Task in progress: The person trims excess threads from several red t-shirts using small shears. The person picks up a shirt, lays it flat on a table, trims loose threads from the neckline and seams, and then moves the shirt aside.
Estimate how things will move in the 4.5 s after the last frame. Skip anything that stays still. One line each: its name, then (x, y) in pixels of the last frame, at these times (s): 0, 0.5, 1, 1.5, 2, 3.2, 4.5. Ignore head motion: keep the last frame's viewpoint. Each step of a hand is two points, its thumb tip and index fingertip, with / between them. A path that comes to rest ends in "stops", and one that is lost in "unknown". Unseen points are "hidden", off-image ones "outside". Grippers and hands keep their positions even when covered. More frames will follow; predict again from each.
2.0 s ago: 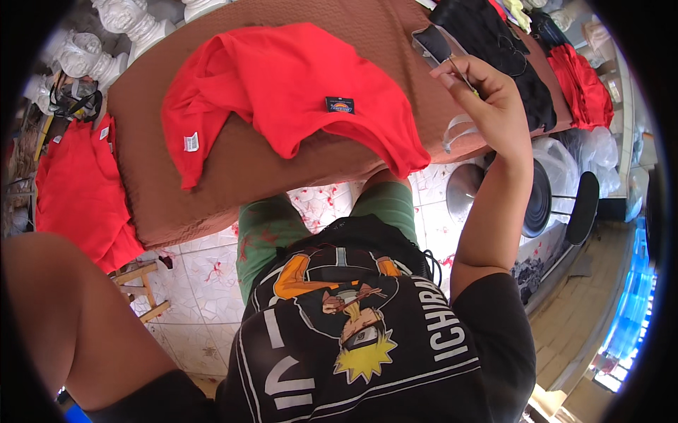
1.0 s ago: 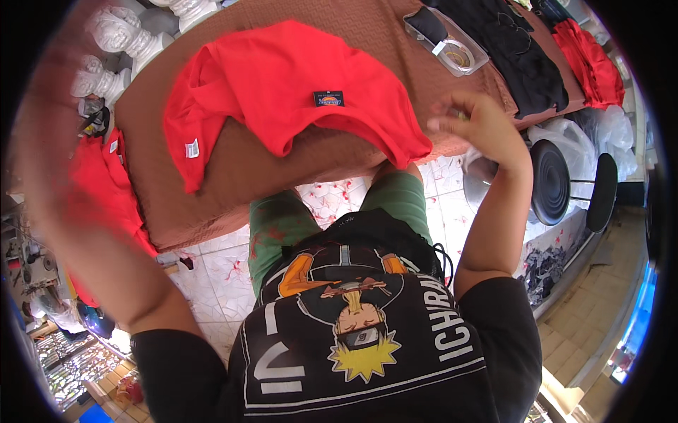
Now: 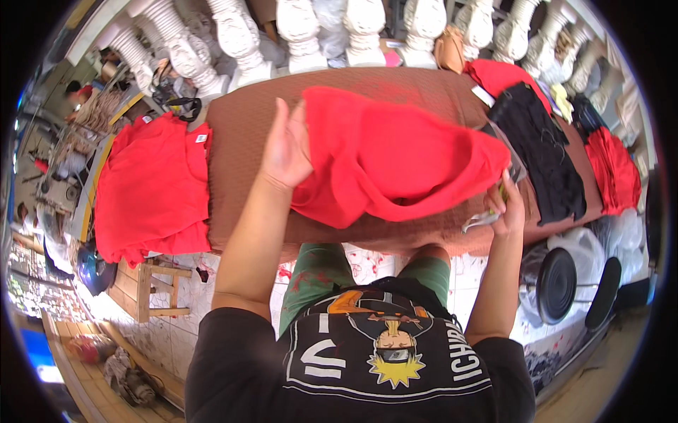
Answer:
red sleeveless t-shirt: (387, 153) (379, 128) (353, 115) (391, 54) (387, 153) (382, 153) (382, 159)
small thread shears with ribbon: (502, 190) (566, 163) (545, 58) (623, 192) (509, 172) (457, 179) (408, 210)
left hand: (275, 99)/(322, 92) (263, 57)/(282, 34) outside (116, 89)/(134, 59) (301, 148)/(294, 137) (350, 185)/(358, 180) (337, 215)/(338, 227)
right hand: (508, 170)/(498, 156) (556, 147)/(550, 140) (539, 6)/(526, 7) (613, 170)/(600, 162) (489, 168)/(486, 164) (441, 174)/(443, 166) (396, 215)/(398, 210)

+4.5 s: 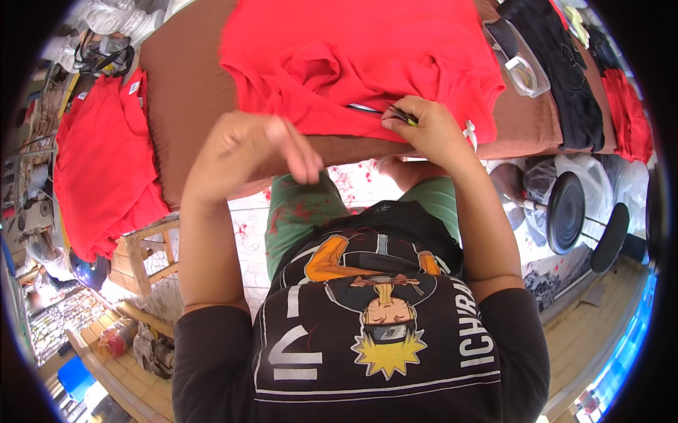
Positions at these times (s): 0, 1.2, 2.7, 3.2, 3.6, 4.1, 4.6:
red sleeveless t-shirt: (358, 51) (356, 35) (363, 31) stops
small thread shears with ribbon: (403, 115) (415, 109) (430, 112) (427, 120) (422, 99) (418, 111) (408, 109)
left hand: (291, 146)/(299, 162) (336, 139)/(348, 116) (343, 117)/(348, 96) (366, 118)/(363, 89) (353, 117)/(358, 109) (357, 121)/(359, 114) (355, 122)/(356, 114)
right hand: (387, 123)/(389, 115) (380, 117)/(376, 101) (389, 119)/(388, 113) (381, 118)/(381, 103) (380, 105)/(380, 92) (375, 111)/(378, 98) (400, 126)/(398, 97)

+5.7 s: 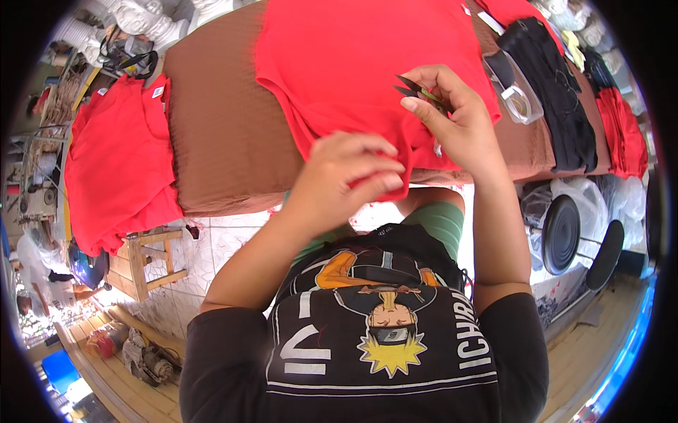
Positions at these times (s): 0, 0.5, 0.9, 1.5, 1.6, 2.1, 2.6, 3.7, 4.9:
red sleeveless t-shirt: (371, 63) (359, 65) (396, 97) (399, 88) (395, 83) (394, 81) stops
small thread shears with ribbon: (424, 95) (429, 79) (488, 172) (421, 141) (429, 127) (431, 132) (428, 153) (409, 146) (404, 147)
left hand: (377, 157)/(380, 153) (276, 77)/(258, 56) (307, 169)/(315, 161) (349, 143)/(358, 126) (356, 147)/(364, 138) (362, 147)/(358, 136) (375, 161)/(375, 140) (373, 158)/(372, 146) (371, 147)/(370, 137)
right hand: (399, 110)/(404, 88) (397, 70)/(394, 47) (477, 176)/(477, 165) (389, 140)/(391, 133) (395, 129)/(394, 130) (392, 136)/(397, 128) (394, 152)/(392, 137) (411, 154)/(403, 139) (406, 155)/(402, 138)

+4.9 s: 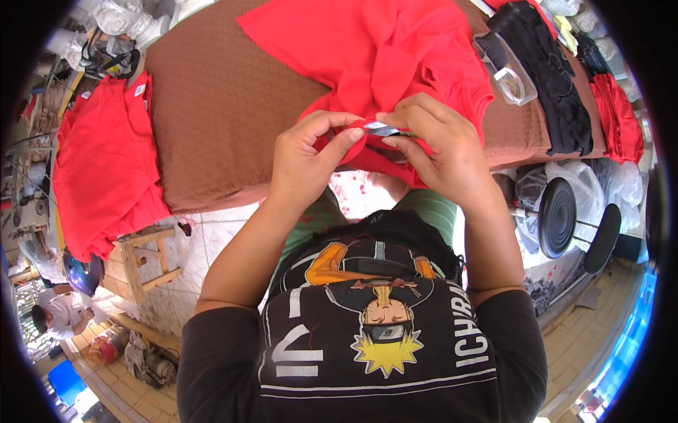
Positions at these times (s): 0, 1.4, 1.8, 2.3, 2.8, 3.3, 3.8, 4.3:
red sleeveless t-shirt: (381, 58) (295, 52) (276, 67) (253, 81) (271, 61) (271, 59) (270, 60) (274, 65)
small thread shears with ribbon: (392, 131) (423, 71) (422, 91) (419, 112) (456, 101) (406, 99) (407, 104) (408, 96)
left hand: (357, 133)/(356, 123) (345, 62)/(357, 69) (353, 91)/(361, 92) (347, 106)/(350, 90) (352, 86)/(355, 78) (351, 89)/(362, 84) (350, 99)/(354, 80) (374, 117)/(377, 99)
right hand: (394, 139)/(390, 121) (396, 64)/(386, 70) (391, 82)/(384, 86) (370, 103)/(377, 92) (405, 103)/(407, 92) (396, 109)/(399, 84) (389, 111)/(389, 85) (381, 112)/(391, 69)

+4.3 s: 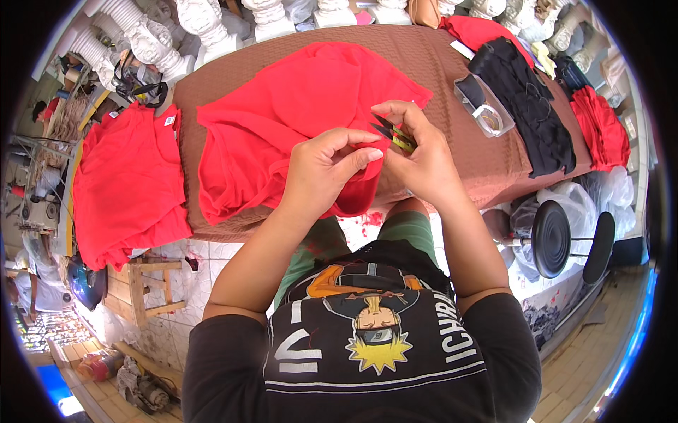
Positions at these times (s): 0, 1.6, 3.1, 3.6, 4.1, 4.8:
red sleeveless t-shirt: (299, 111) (261, 110) hidden (341, 146) (354, 143) (363, 142)
small thread shears with ribbon: (395, 134) (466, 109) hidden (473, 175) (384, 210) (445, 195)
left hand: (371, 151)/(373, 138) (270, 118)/(267, 96) unknown
right hand: (376, 148)/(382, 115) (458, 115)/(465, 102) unknown

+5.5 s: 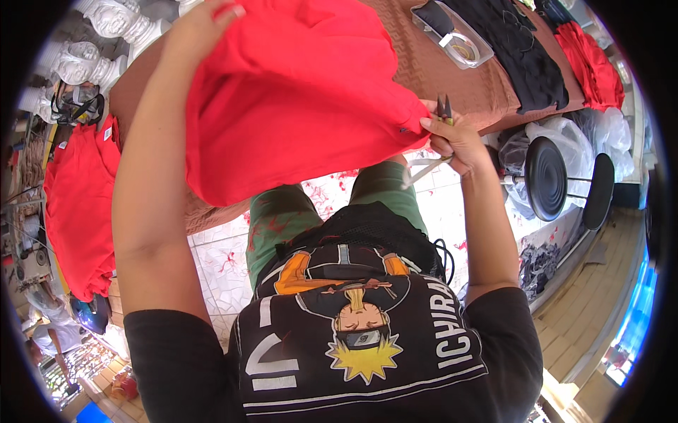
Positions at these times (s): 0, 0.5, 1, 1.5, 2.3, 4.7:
red sleeveless t-shirt: (302, 95) (294, 94) (282, 87) (284, 95) (319, 74) (206, 60)
small thread shears with ribbon: (445, 112) (430, 103) (426, 125) (429, 126) (470, 117) (479, 53)
left hand: (229, 10)/(222, 6) (356, 138)/(354, 119) (315, 145)/(326, 138) (227, 138)/(216, 124) (188, 125)/(227, 102) outside
right hand: (422, 120)/(413, 106) (411, 103)/(408, 107) (426, 104)/(418, 107) (434, 100)/(425, 109) (494, 82)/(485, 85) (469, 102)/(444, 41)

